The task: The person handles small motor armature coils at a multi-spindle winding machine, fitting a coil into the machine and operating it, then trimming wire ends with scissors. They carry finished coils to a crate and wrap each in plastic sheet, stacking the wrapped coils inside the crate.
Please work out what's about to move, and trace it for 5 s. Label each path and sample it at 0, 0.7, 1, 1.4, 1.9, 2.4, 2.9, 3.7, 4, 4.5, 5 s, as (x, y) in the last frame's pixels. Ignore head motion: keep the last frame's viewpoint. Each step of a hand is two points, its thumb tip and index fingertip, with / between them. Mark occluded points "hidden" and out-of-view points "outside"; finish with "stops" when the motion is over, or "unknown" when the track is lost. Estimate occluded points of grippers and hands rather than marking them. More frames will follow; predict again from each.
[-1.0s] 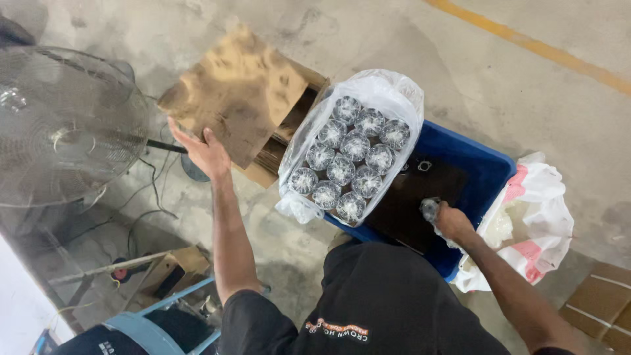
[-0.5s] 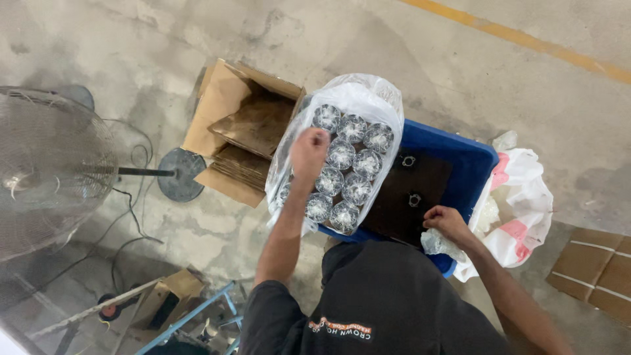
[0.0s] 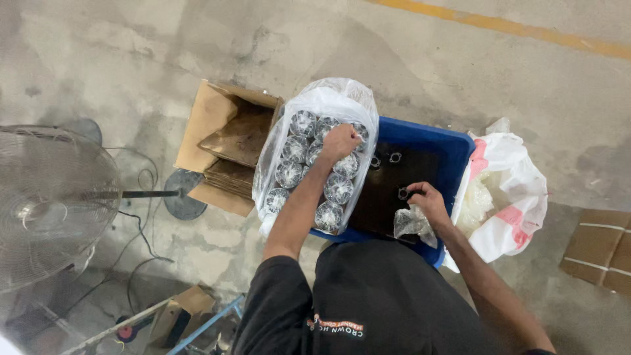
bunch of crumpled plastic wrappers: (414, 224) (402, 235) (413, 245) (405, 223) (397, 209) (422, 239) (418, 220) (389, 234) (409, 240) (413, 230) (388, 226)
round motor coil: (357, 135) (380, 213) (394, 224) hidden hidden hidden hidden hidden hidden hidden hidden
round motor coil: (346, 165) (346, 165) (346, 165) (348, 162) (368, 185) (401, 224) hidden hidden hidden hidden hidden
round motor coil: (327, 129) (327, 129) (327, 129) (327, 129) (327, 129) (330, 131) (332, 131) (371, 208) hidden hidden hidden
round motor coil: (317, 154) (317, 154) (317, 154) (317, 154) (317, 154) (317, 154) (317, 154) (317, 154) (317, 154) (319, 156) (363, 206)
left hand: (362, 138)/(356, 139) (358, 225)/(355, 224) (345, 176)/(342, 172) (352, 159)/(346, 158) (361, 197)/(357, 196) (328, 131)/(330, 129) (331, 131)/(326, 131) (366, 208)/(365, 208) (324, 175)/(322, 171) (324, 160)/(319, 160) (338, 191)/(340, 194)
right hand: (410, 198)/(407, 187) (395, 201)/(392, 204) (401, 218)/(401, 220) (385, 196)/(395, 200) (384, 178)/(375, 182) (406, 215)/(411, 216) (409, 200)/(416, 203) (380, 204)/(378, 207) (398, 221)/(402, 222) (401, 203)/(408, 204) (366, 197)/(358, 197)

